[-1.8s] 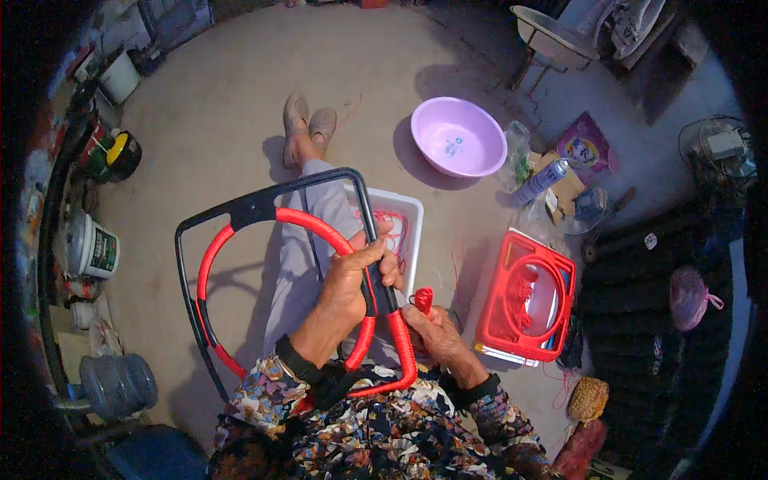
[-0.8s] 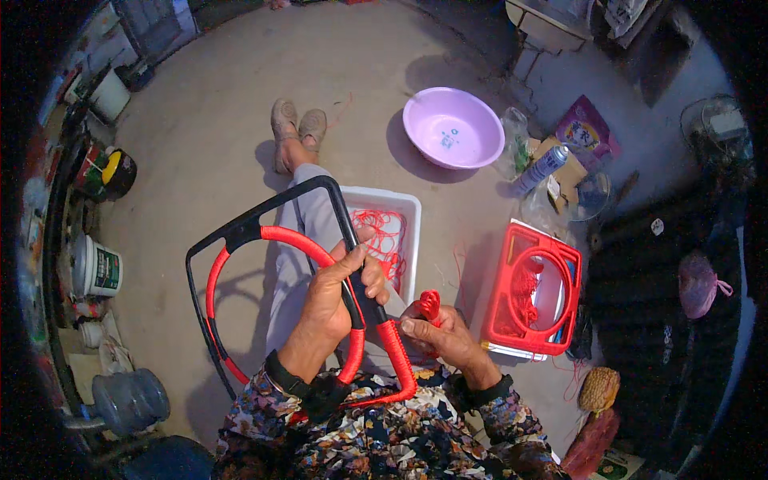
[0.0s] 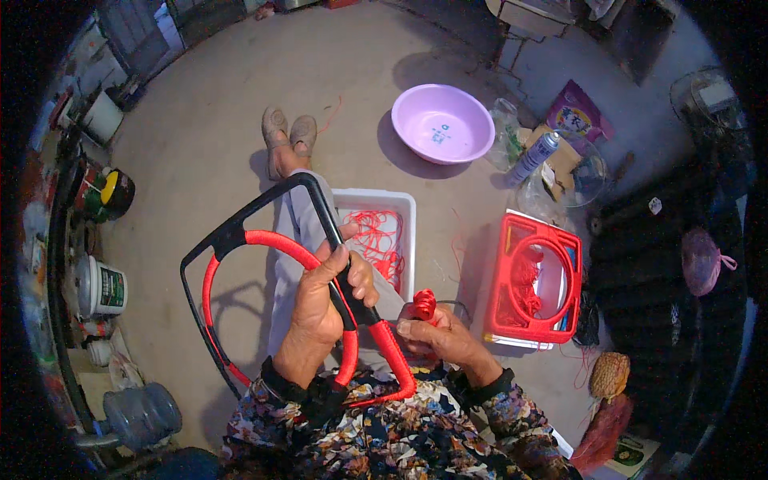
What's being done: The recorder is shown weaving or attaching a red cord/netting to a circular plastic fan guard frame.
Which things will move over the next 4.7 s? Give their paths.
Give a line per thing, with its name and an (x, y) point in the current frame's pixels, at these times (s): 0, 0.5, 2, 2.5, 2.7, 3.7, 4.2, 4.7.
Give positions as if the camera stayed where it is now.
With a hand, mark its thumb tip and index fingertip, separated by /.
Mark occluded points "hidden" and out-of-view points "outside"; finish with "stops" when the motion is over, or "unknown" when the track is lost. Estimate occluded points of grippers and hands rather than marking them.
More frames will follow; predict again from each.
black fan guard frame wrapped in red cord: (288, 304) (286, 309) (286, 315) (269, 305) (266, 313) (271, 298) (275, 303) (275, 313)
bundle of red cord: (424, 306) (425, 302) (423, 293) (384, 349) stops
white plastic tray with red cord scraps: (373, 240) (373, 240) (373, 240) (373, 240) (373, 240) (373, 240) (379, 230) (353, 216)
left hand: (340, 246)/(355, 226) (339, 242)/(348, 227) (358, 240)/(366, 230) (323, 248)/(327, 239) (308, 258)/(313, 249) (312, 259)/(318, 250) (330, 257)/(338, 249) (349, 262)/(355, 255)
right hand: (403, 326)/(407, 333) (406, 315)/(404, 321) (403, 300)/(405, 299) (345, 389)/(326, 357) (416, 299)/(406, 273) (418, 264)/(427, 251) (401, 283)/(405, 280) (425, 278)/(426, 271)

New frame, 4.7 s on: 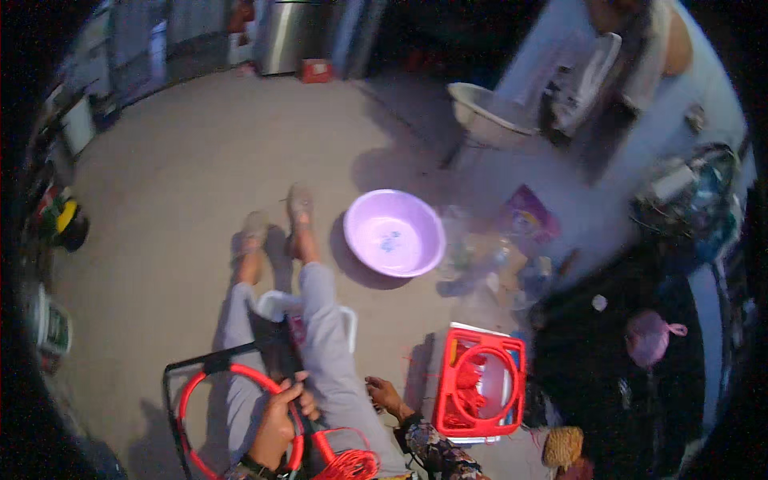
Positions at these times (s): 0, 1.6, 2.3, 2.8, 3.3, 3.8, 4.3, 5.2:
black fan guard frame wrapped in red cord: (240, 425) (255, 421) (252, 404) (245, 404) (247, 409) (246, 404) (243, 403) (250, 411)
aerosol spray can: (482, 269) (449, 302) (460, 300) (452, 295) (457, 299) (457, 300) (458, 299) (494, 300)
right hand: (378, 385)/(378, 378) (472, 288)/(484, 261) (475, 288)/(498, 275) (467, 284)/(489, 272) (473, 285)/(495, 270) (476, 281)/(499, 271) (478, 281)/(499, 270) (498, 293)/(525, 281)

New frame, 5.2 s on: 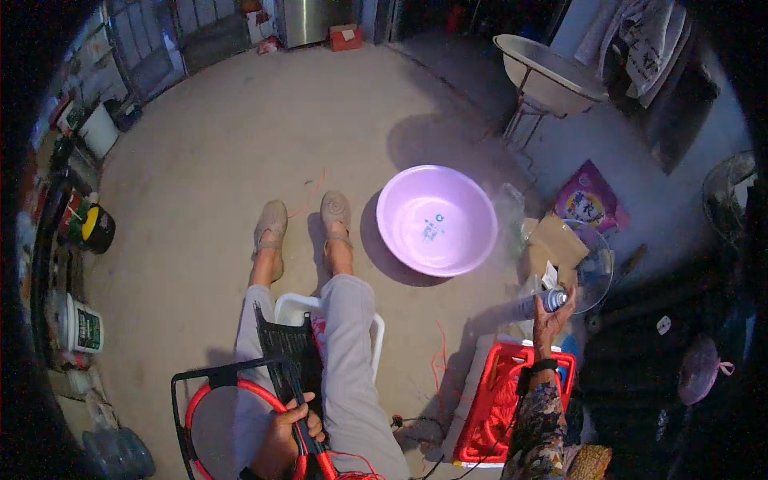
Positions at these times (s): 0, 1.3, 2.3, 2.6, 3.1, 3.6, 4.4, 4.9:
black fan guard frame wrapped in red cord: (242, 432) (229, 423) (239, 433) (236, 419) (226, 386) (220, 385) (217, 442) (220, 452)
purple plastic basin: (437, 221) (545, 209) (591, 401) (485, 288) (492, 213) (542, 201) (528, 214) (528, 214)
left hand: (301, 407)/(309, 396) (290, 406)/(296, 397) (282, 398)/(288, 388) (277, 395)/(283, 387) (266, 398)/(274, 401) (265, 400)/(272, 402) (261, 403)/(266, 391) (271, 410)/(276, 400)
right hand: (540, 297)/(573, 286) (571, 276)/(566, 270) (567, 468)/(568, 458) (522, 354)/(519, 346) (489, 273)/(486, 272) (511, 240)/(495, 228) (368, 436)/(369, 419) (374, 318)/(385, 301)

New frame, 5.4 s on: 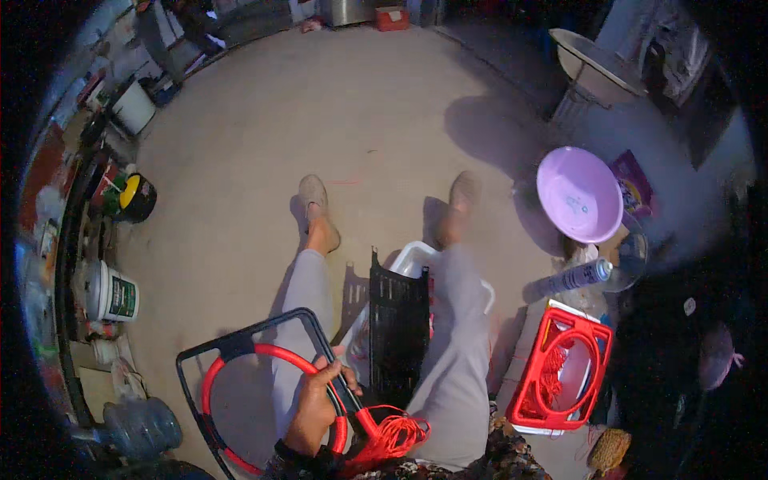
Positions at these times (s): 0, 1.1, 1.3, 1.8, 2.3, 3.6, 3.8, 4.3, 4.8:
black fan guard frame wrapped in red cord: (271, 406) (244, 407) (251, 392) (260, 398) (259, 409) (278, 405) stops
left hand: (335, 362)/(340, 351) (325, 364)/(331, 366) (326, 363)/(333, 365) (335, 364)/(337, 363) (327, 366)/(332, 354) (310, 350)/(316, 336) stops
right hand: (444, 211)/(456, 203) (440, 206)/(450, 202) (441, 207)/(449, 204) (439, 208)/(442, 206) (444, 280)/(442, 277) (504, 436)/(498, 436) (511, 426)/(501, 426) (508, 419)/(500, 417) (506, 418)/(499, 415)

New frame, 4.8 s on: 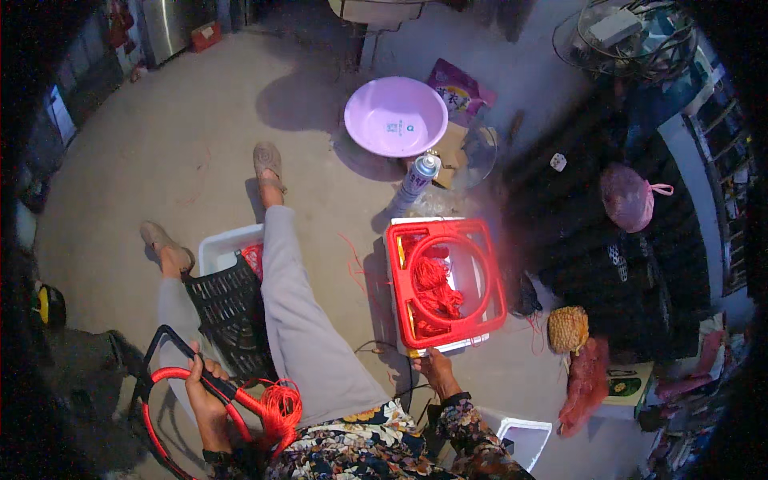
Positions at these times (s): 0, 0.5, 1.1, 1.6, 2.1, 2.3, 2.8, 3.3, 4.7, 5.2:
black fan guard frame wrapped in red cord: (198, 414) (193, 404) (195, 379) (198, 365) (205, 385) (201, 390) (204, 390) (183, 415) (186, 450) (200, 454)
stack of red fan guard frames: (446, 282) (446, 282) (441, 280) (445, 280) (460, 284) (479, 288) (505, 281) (473, 275) (449, 275) (449, 275)
black slotted plastic panel: (230, 319) (230, 319) (230, 319) (230, 319) (230, 319) (230, 319) (230, 319) (230, 319) (252, 304) (284, 293)
left hand: (194, 356)/(195, 342) (196, 349)/(198, 337) (201, 331)/(205, 317) (207, 317)/(208, 300) (212, 333)/(214, 319) (212, 338)/(213, 325) (213, 339)/(214, 326) (197, 347)/(198, 331) (180, 401)/(178, 385) (176, 403)/(173, 387)
right hand: (429, 347)/(422, 348) (435, 352)/(438, 350) (392, 318)/(412, 303) (385, 316)/(410, 298) (437, 322)/(456, 297) (473, 315)/(479, 297) (500, 305)/(508, 288) (431, 303)/(453, 287) (270, 343)/(263, 307) (312, 293)/(311, 278)

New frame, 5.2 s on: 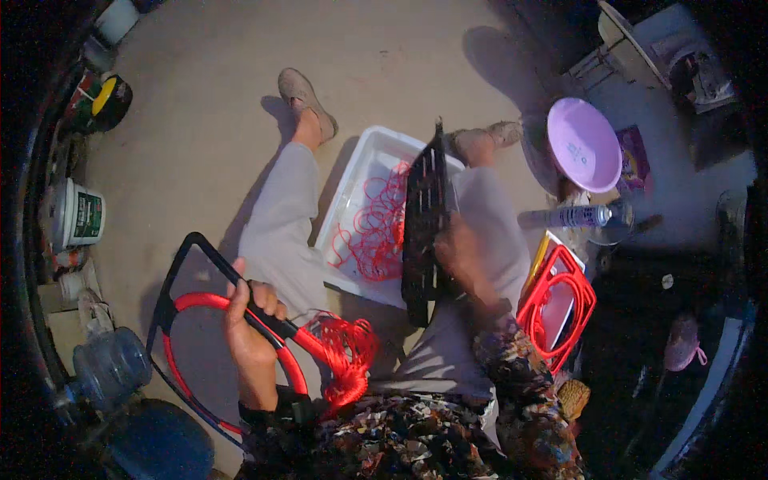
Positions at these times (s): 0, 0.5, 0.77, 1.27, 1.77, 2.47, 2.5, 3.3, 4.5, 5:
black fan guard frame wrapped in red cord: (234, 354) (221, 358) (240, 343) (240, 328) (231, 309) (207, 310) (216, 306) (226, 306) (218, 298) (226, 292)
black slotted plastic panel: (426, 226) (401, 212) (388, 201) (355, 191) (356, 212) (374, 187) (374, 187) (374, 187) (374, 213) (415, 223)
white plastic tray with red cord scraps: (382, 218) (382, 218) (382, 218) (382, 218) (382, 218) (381, 192) (391, 194) (359, 207) (377, 192) (377, 192)
left hand: (236, 283)/(241, 260) (252, 277)/(254, 267) (270, 249)/(275, 233) (276, 244)/(282, 227) (276, 239)/(278, 230) (230, 246)/(232, 226) (232, 246)/(235, 227) (227, 256)/(232, 236) (222, 230)/(228, 210) (227, 225)/(236, 204)
right hand: (438, 237)/(444, 223) (399, 217)/(409, 190) (403, 205)/(408, 177) (374, 214)/(373, 194) (349, 223)/(352, 204) (409, 204)/(418, 207) (417, 213)/(424, 213) (388, 235)/(394, 238) (284, 271)/(287, 267) (311, 246)/(310, 239)

